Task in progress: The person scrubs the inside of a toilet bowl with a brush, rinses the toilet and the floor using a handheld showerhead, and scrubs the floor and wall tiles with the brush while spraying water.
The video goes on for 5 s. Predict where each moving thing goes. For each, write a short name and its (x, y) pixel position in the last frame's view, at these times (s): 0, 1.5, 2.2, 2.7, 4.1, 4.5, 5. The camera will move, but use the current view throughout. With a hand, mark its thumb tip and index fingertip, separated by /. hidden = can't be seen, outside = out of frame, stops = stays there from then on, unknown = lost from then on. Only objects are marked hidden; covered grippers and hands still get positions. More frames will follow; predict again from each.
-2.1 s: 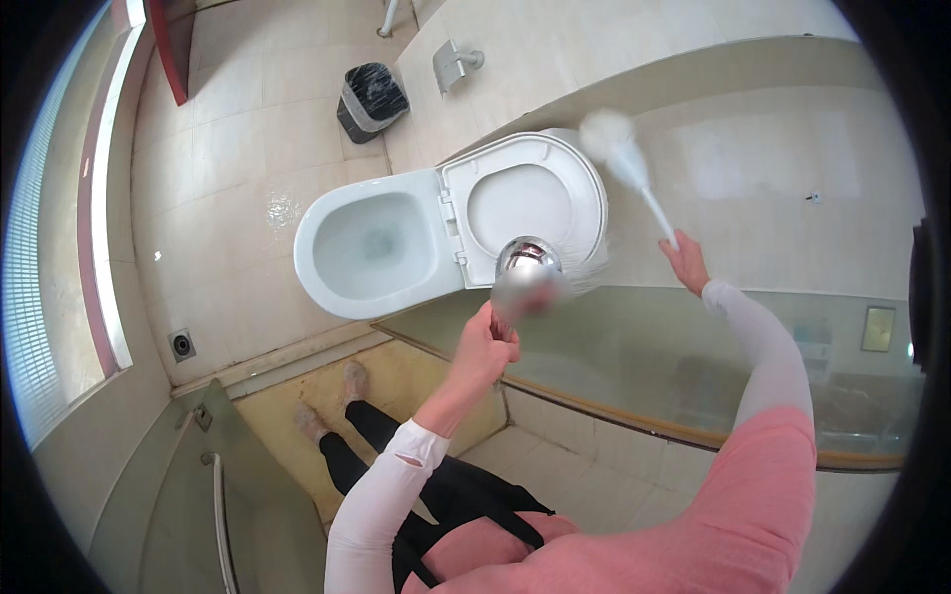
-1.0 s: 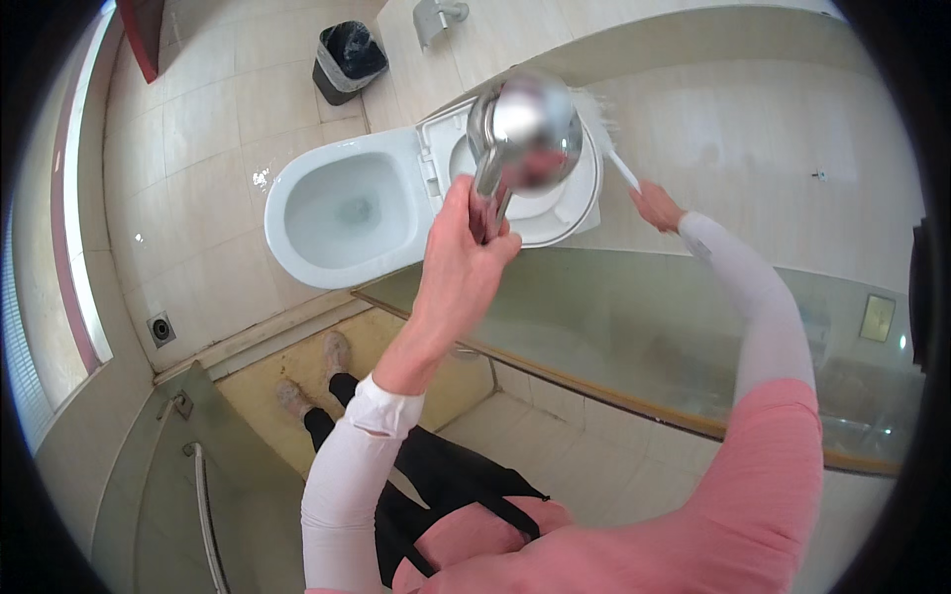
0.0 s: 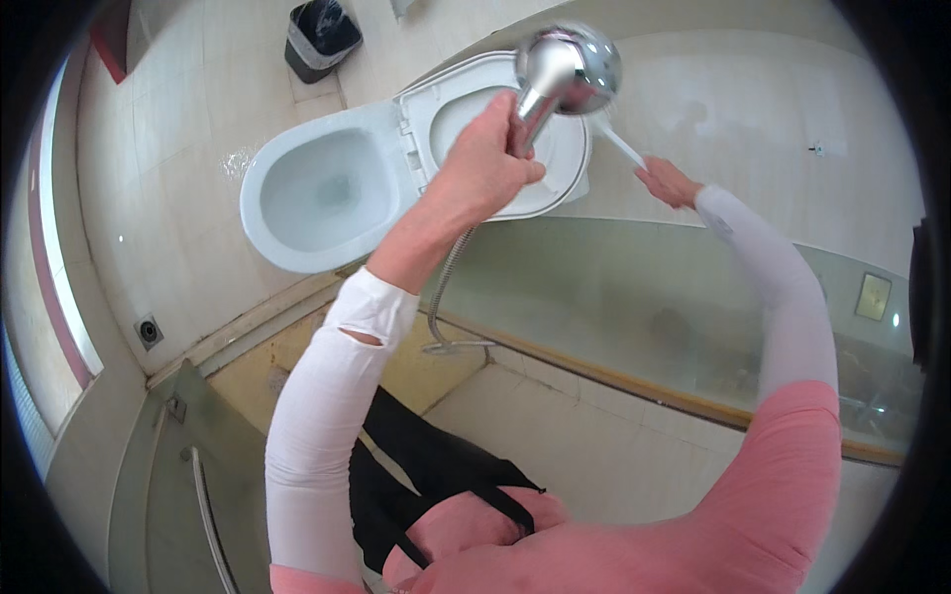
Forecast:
chrome handheld showerhead: (553, 85) (290, 345) (291, 391) (297, 391) (273, 370) (278, 368) (285, 369)
white toilet brush: (608, 131) (375, 258) (331, 271) (357, 238) (142, 293) (164, 304) (170, 344)
left hand: (539, 169)/(516, 141) (328, 349)/(313, 354) (316, 370)/(306, 380) (323, 366)/(313, 376) (291, 349)/(289, 361) (296, 348)/(297, 359) (303, 350)/(302, 362)
right hand: (634, 167)/(645, 174) (427, 247)/(440, 242) (344, 301)/(345, 297) (342, 255)/(344, 254) (168, 300)/(165, 293) (197, 286)/(183, 280) (200, 331)/(186, 328)

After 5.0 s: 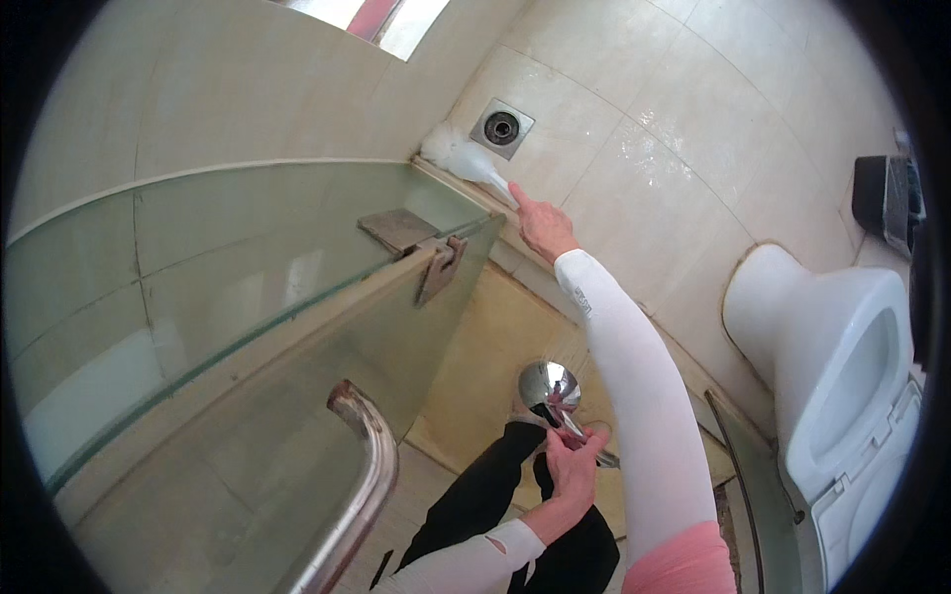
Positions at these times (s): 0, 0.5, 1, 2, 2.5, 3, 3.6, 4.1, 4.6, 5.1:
chrome handheld showerhead: (554, 405) (526, 408) (537, 403) (534, 401) (538, 400) (531, 398) (541, 408) (580, 434) (570, 442) (520, 409)
white toilet brush: (478, 168) (576, 225) (584, 196) (564, 228) (641, 319) (602, 289) (596, 318) (706, 440) (727, 470) (599, 345)
left hand: (604, 431)/(579, 431) (582, 426)/(554, 425) (592, 423)/(568, 422) (593, 424)/(567, 421) (592, 427)/(565, 421) (587, 427)/(559, 419) (595, 434)/(567, 425) (616, 464)/(597, 452) (595, 469)/(585, 455) (566, 437)/(540, 428)
right hand: (528, 213)/(518, 186) (625, 272)/(608, 239) (641, 254)/(636, 225) (611, 284)/(603, 255) (663, 393)/(668, 359) (630, 376)/(633, 344) (620, 403)/(622, 367) (701, 491)/(711, 474) (703, 469)/(707, 466) (581, 403)/(595, 376)

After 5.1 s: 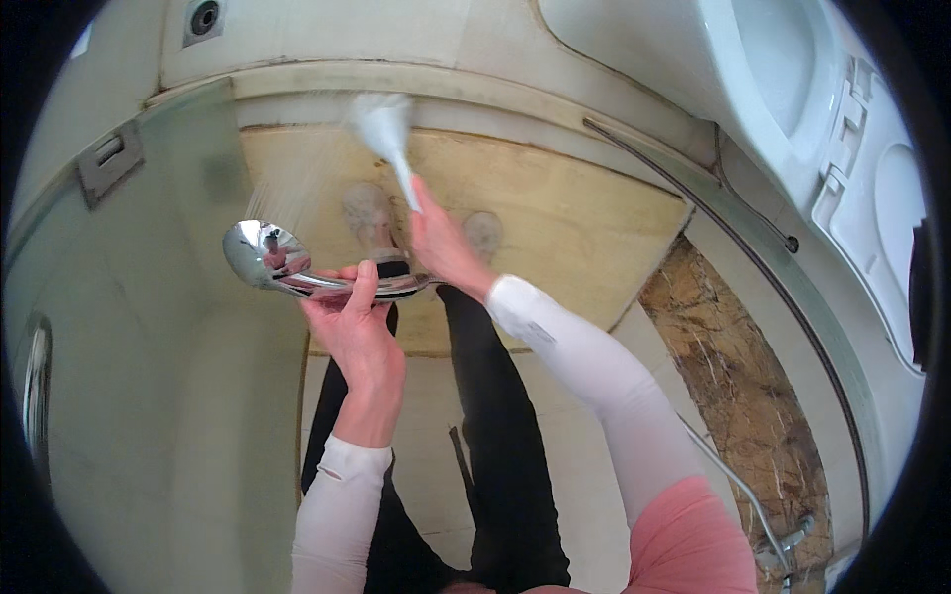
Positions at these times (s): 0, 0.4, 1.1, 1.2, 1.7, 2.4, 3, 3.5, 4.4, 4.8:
chrome handheld showerhead: (285, 269) (298, 266) (599, 402) (640, 444) (708, 508) (713, 454) (651, 387) (630, 402) (618, 416) (616, 412)
white toilet brush: (392, 143) (359, 122) (745, 331) (752, 374) (716, 497) (596, 364) (666, 271) (662, 293) (600, 374) (580, 369)
left hand: (365, 265)/(334, 273) (381, 256)/(351, 263) (629, 446)/(614, 436) (648, 481)/(637, 470) (664, 526)/(666, 518) (686, 463)/(682, 457) (638, 410)/(633, 402) (624, 415)/(622, 407) (612, 414)/(609, 413) (612, 408)/(608, 408)
right hand: (415, 214)/(414, 177) (434, 172)/(422, 152) (728, 363)/(725, 369) (733, 395)/(728, 397) (637, 542)/(636, 534) (535, 407)/(538, 399) (615, 312)/(626, 305) (610, 336)/(627, 326) (562, 389)/(563, 385) (531, 375)/(525, 372)

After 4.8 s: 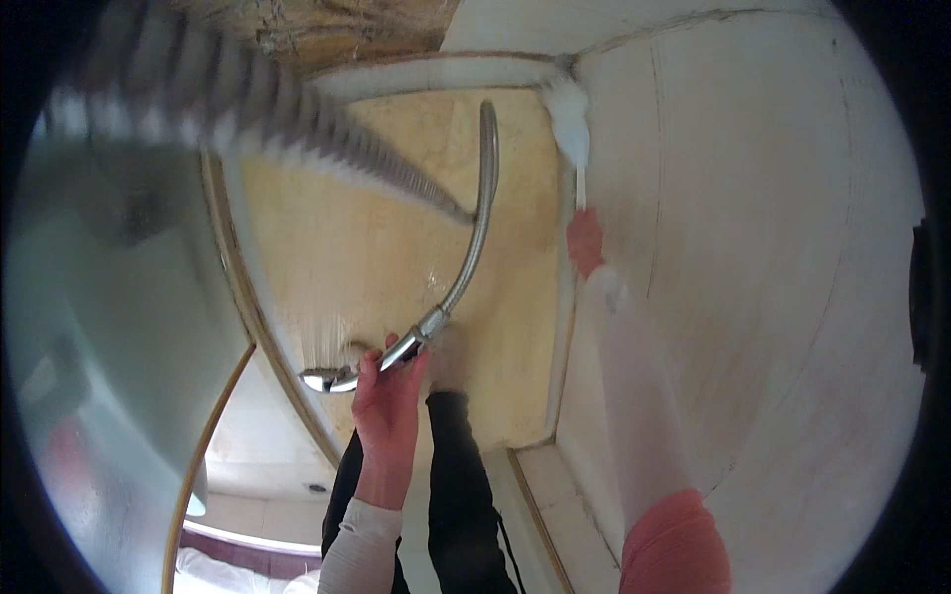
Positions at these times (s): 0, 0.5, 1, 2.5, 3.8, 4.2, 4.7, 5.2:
chrome handheld showerhead: (348, 379) (347, 380) (415, 345) (265, 330) (304, 141) (311, 146) (362, 142) (386, 134)
white toilet brush: (574, 140) (568, 391) (570, 324) (536, 132) (507, 78) (519, 76) (536, 79) (541, 75)
left hand: (360, 365)/(370, 359) (362, 364)/(374, 354) (374, 358)/(383, 349) (314, 315)/(310, 314) (281, 194)/(278, 164) (283, 193)/(284, 171) (316, 181)/(318, 169) (337, 178)/(340, 168)
right hand: (574, 214)/(575, 219) (560, 439)/(561, 442) (564, 351)/(566, 357) (567, 202)/(561, 162) (479, 88)/(467, 99) (481, 88)/(469, 102) (525, 124)/(516, 140) (531, 157)/(521, 175)

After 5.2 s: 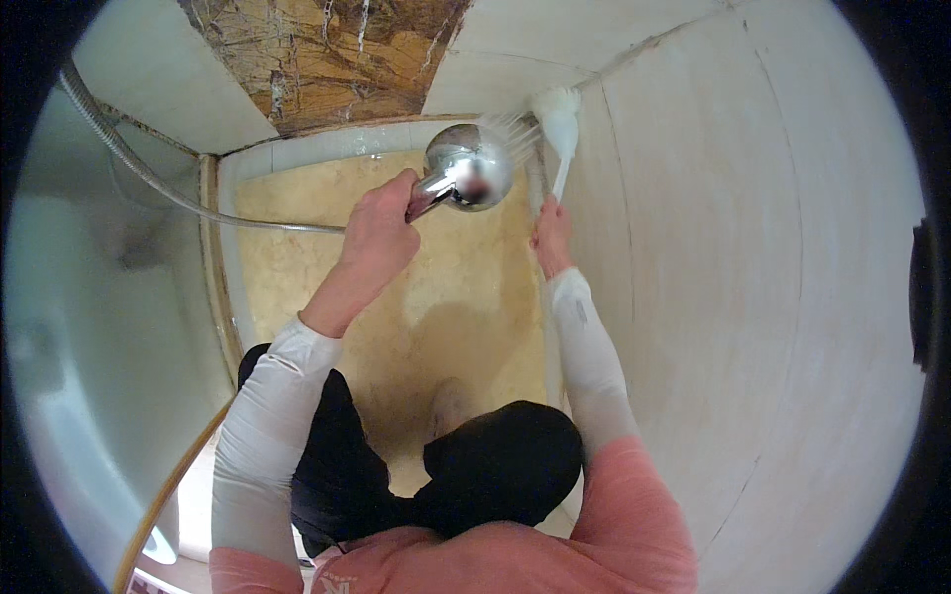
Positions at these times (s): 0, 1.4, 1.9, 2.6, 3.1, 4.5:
chrome handheld showerhead: (456, 175) (430, 152) (307, 155) (276, 142) (286, 145) (486, 210)
white toilet brush: (562, 137) (634, 101) (549, 118) (432, 114) (481, 120) (573, 261)
left hand: (403, 212)/(408, 202) (415, 214)/(412, 191) (329, 228)/(316, 198) (301, 212)/(287, 192) (301, 211)/(292, 189) (455, 256)/(467, 241)
right hand: (552, 210)/(542, 227) (587, 157)/(573, 169) (498, 157)/(482, 172) (411, 171)/(385, 194) (459, 156)/(431, 173) (561, 322)/(551, 331)

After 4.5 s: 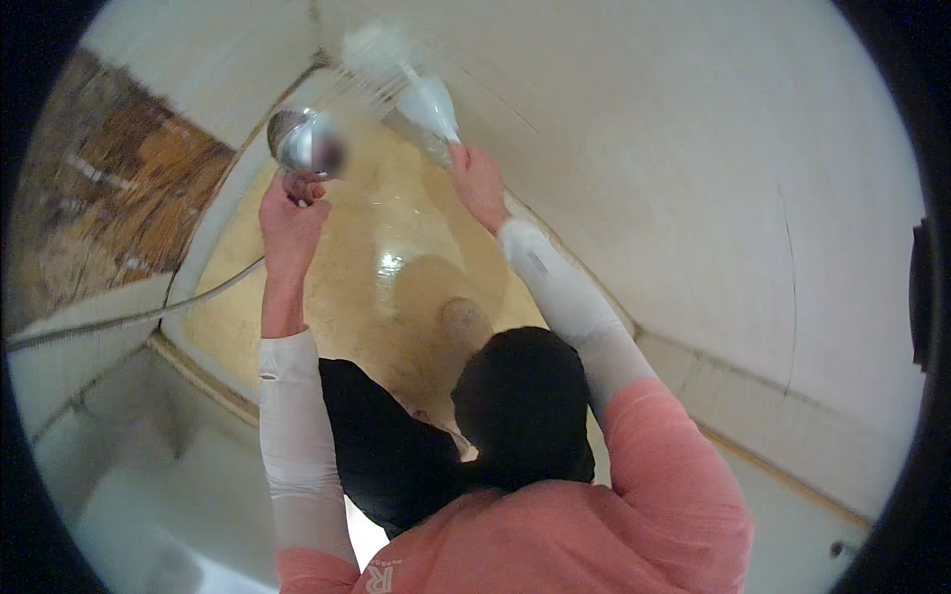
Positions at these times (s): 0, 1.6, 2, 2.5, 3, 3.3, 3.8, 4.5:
chrome handheld showerhead: (305, 154) (269, 159) (286, 158) (346, 175) (330, 174) (333, 175) (307, 163) (307, 161)
white toilet brush: (428, 107) (526, 267) (437, 190) (591, 335) (555, 368) (543, 343) (530, 279) (483, 229)
left hand: (322, 203)/(317, 186) (303, 195)/(299, 177) (308, 196)/(309, 175) (343, 205)/(353, 184) (328, 205)/(335, 190) (332, 205)/(343, 189) (311, 198)/(316, 182) (283, 193)/(290, 174)
right hand: (467, 156)/(472, 168) (511, 279)/(499, 296) (443, 234)/(444, 235) (588, 378)/(587, 378) (536, 398)/(532, 404) (516, 384)/(519, 386) (550, 342)/(547, 333) (507, 291)/(507, 282)

